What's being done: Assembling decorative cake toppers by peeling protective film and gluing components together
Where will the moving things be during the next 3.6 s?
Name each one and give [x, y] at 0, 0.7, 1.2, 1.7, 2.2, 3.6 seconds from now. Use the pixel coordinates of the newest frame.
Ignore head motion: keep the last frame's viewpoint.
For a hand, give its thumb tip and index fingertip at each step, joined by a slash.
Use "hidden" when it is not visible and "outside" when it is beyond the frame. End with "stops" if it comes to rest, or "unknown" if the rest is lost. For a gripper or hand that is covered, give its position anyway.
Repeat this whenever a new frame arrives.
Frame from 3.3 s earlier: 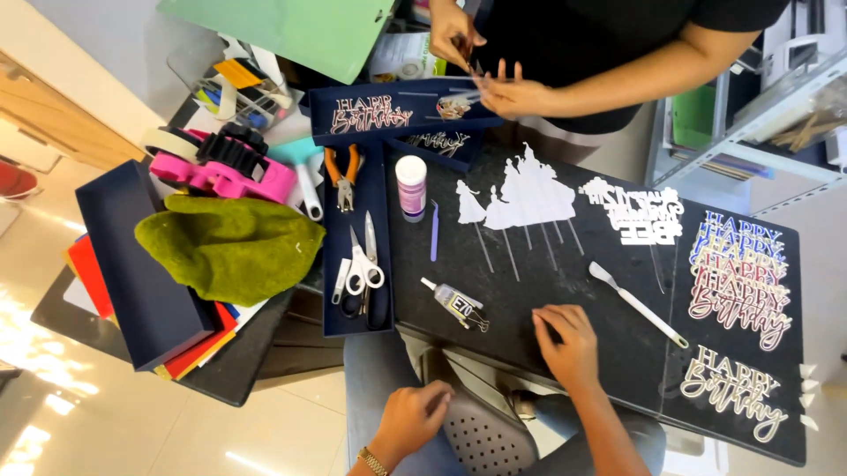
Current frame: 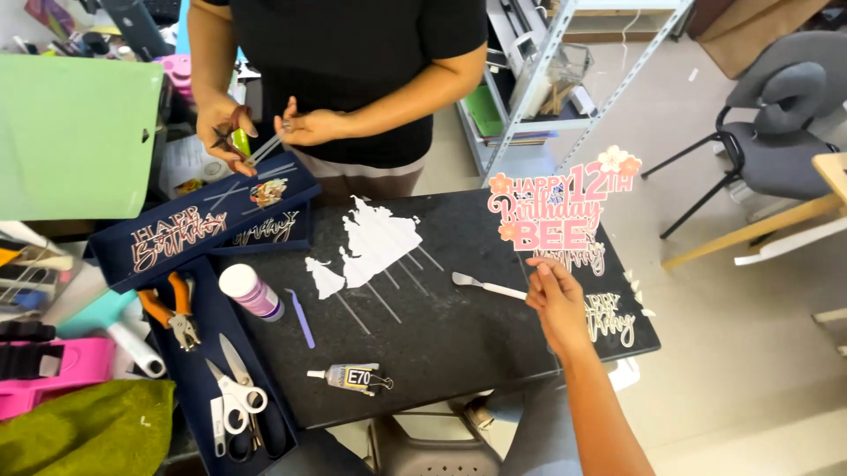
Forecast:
pink Happy 12th Birthday Bee topper: [556, 209] [594, 233] [575, 262] [527, 285] [529, 292] [639, 246]
right hand: [542, 267]/[527, 260] [563, 293]/[550, 282] [549, 335]/[548, 331] [540, 340]/[537, 333] [533, 331]/[533, 334] [586, 306]/[578, 299]

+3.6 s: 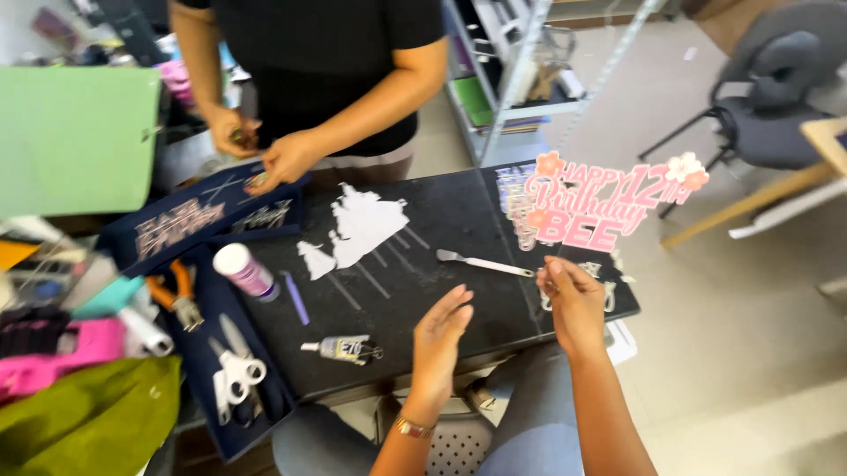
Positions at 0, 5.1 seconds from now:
pink Happy 12th Birthday Bee topper: [598, 204] [443, 193]
left hand: [470, 311]/[464, 289] [329, 473]/[317, 465]
right hand: [554, 266]/[548, 260] [411, 243]/[415, 244]

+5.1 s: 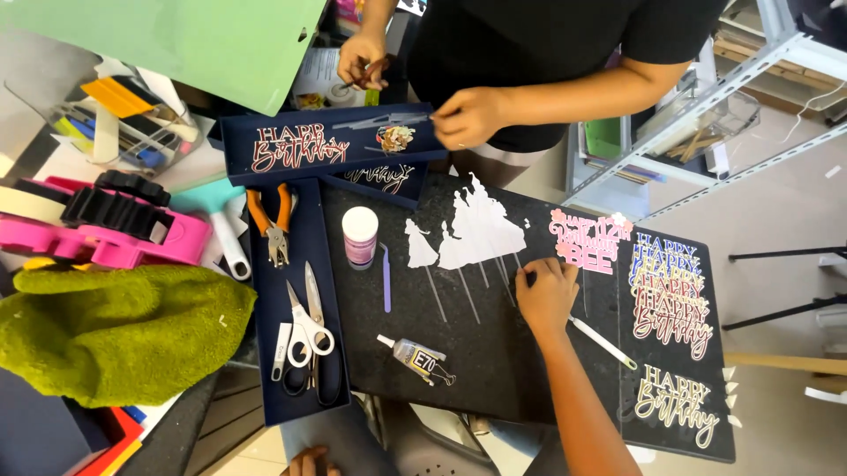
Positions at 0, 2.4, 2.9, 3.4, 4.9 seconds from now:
long navy tray: [333, 141] [333, 141] [314, 155] [372, 155] [487, 372]
E7000 glue tube with binder clip: [418, 358] [418, 358] [418, 358] [418, 358] [388, 387]
right hand: [521, 272]/[525, 275] [535, 275]/[540, 275] [435, 161]/[455, 163] [487, 161]/[494, 176] [591, 400]/[601, 386]

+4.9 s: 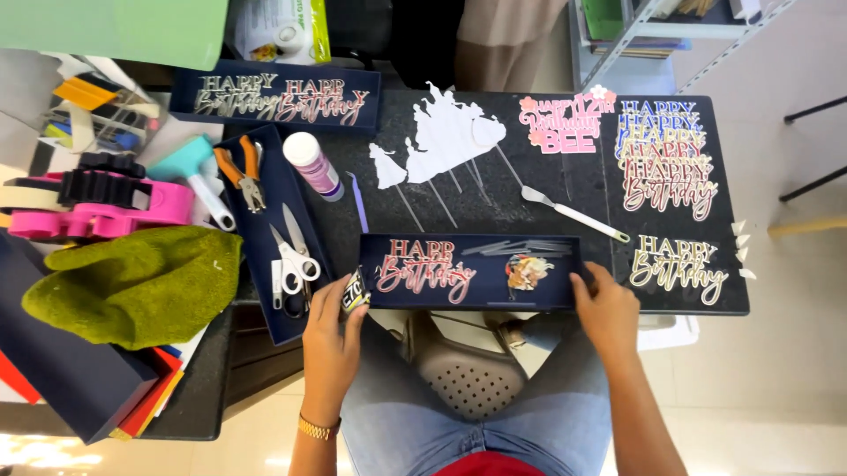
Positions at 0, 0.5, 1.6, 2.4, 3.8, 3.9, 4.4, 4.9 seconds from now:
E7000 glue tube with binder clip: [355, 291] [556, 303] [574, 218] [570, 224] stops
left hand: [360, 306]/[349, 277] [557, 329]/[536, 278] [447, 285]/[407, 239] [439, 284]/[399, 241] [429, 282]/[406, 248] [429, 282]/[406, 245] [430, 283]/[399, 240] [430, 282]/[404, 247]
right hand: [575, 278]/[587, 265] [563, 309]/[564, 297] [574, 226]/[582, 216] [468, 279]/[472, 266] [480, 281]/[486, 264] [476, 288]/[483, 266] stops

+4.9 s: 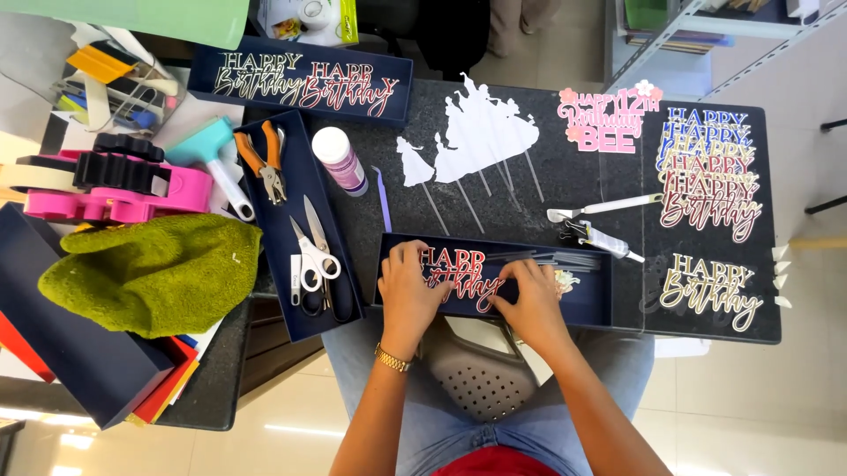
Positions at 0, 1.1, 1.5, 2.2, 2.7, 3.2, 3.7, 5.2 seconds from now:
red Happy Birthday topper: [458, 275] [339, 71] [355, 87] [363, 92] stops
E7000 glue tube with binder clip: [601, 239] [601, 239] [598, 238] [594, 237] [593, 236] [603, 232] [614, 234] [816, 364]
small white glue cap: [635, 258] hidden hidden hidden hidden hidden hidden [615, 234]
left hand: [451, 290]/[426, 253] [322, 308]/[300, 298] [309, 319]/[287, 310] [419, 291]/[424, 276] [504, 270]/[509, 265] [473, 274]/[480, 264] [486, 274]/[491, 265] [589, 239]/[596, 242]
right hand: [492, 302]/[503, 280] [372, 79]/[379, 74] [399, 82]/[385, 73] [596, 241]/[589, 227] [622, 265]/[608, 240] [623, 256]/[618, 239] [614, 266]/[619, 250] outside/[832, 349]

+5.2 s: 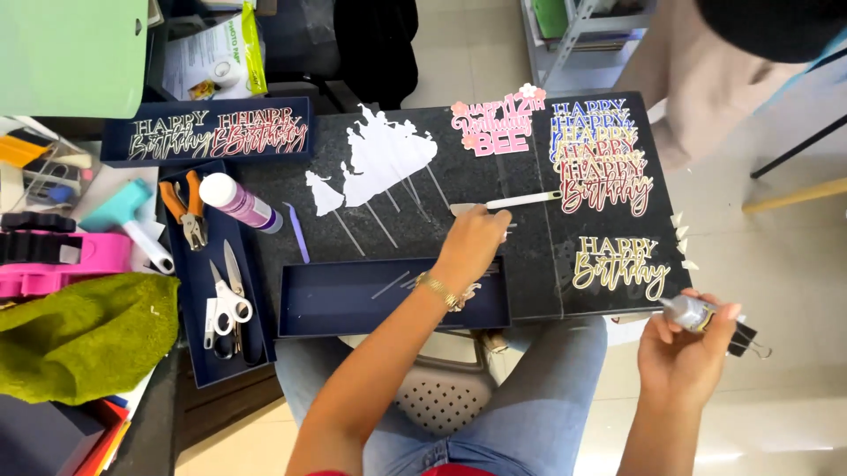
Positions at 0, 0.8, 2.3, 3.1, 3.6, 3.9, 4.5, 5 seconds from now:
E7000 glue tube with binder clip: [701, 319] [602, 352] [570, 429] [549, 451] [544, 450] [544, 445] [535, 440] [576, 391]
clear plastic stick: hidden [472, 351] [451, 445] [452, 467] stops
left hand: [488, 236]/[492, 238] [471, 357]/[484, 361] [454, 447]/[463, 434] outside/[460, 462] stops
right hand: [730, 306]/[705, 302] [626, 356]/[588, 335] [561, 427]/[550, 403] [533, 448]/[525, 422] [525, 442]/[523, 421] [527, 437]/[522, 416] [514, 431]/[513, 411] [544, 378]/[571, 350]

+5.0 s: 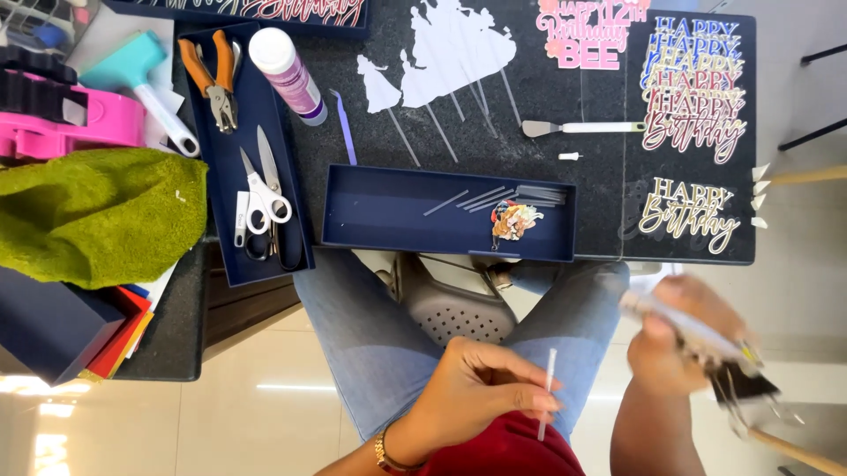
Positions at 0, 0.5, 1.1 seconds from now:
E7000 glue tube with binder clip: [688, 333] [595, 184] [598, 180]
clear plastic stick: [547, 394] [512, 344] [483, 326]
left hand: [553, 400]/[554, 390] [518, 347]/[519, 339] [489, 327]/[492, 319]
right hand: [652, 316]/[680, 291] [627, 202]/[594, 171] [530, 226]/[522, 217]

